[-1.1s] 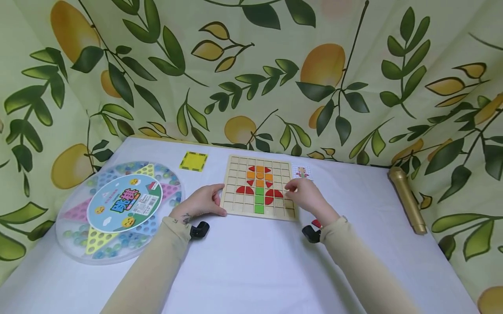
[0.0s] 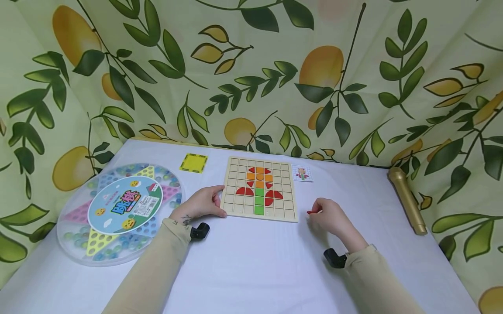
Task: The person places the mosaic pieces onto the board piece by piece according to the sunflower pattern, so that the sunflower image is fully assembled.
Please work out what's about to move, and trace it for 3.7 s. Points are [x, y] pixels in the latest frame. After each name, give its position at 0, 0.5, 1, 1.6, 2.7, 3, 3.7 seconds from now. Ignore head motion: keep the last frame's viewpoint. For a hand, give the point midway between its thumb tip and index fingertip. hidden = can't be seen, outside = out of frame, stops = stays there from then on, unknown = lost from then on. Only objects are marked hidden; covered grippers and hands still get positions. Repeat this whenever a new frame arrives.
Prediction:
red quarter-circle mosaic piece: [311, 212] [267, 188] [254, 188] [251, 198] stops
right hand: [314, 217] [269, 194] [256, 192] [252, 198] stops

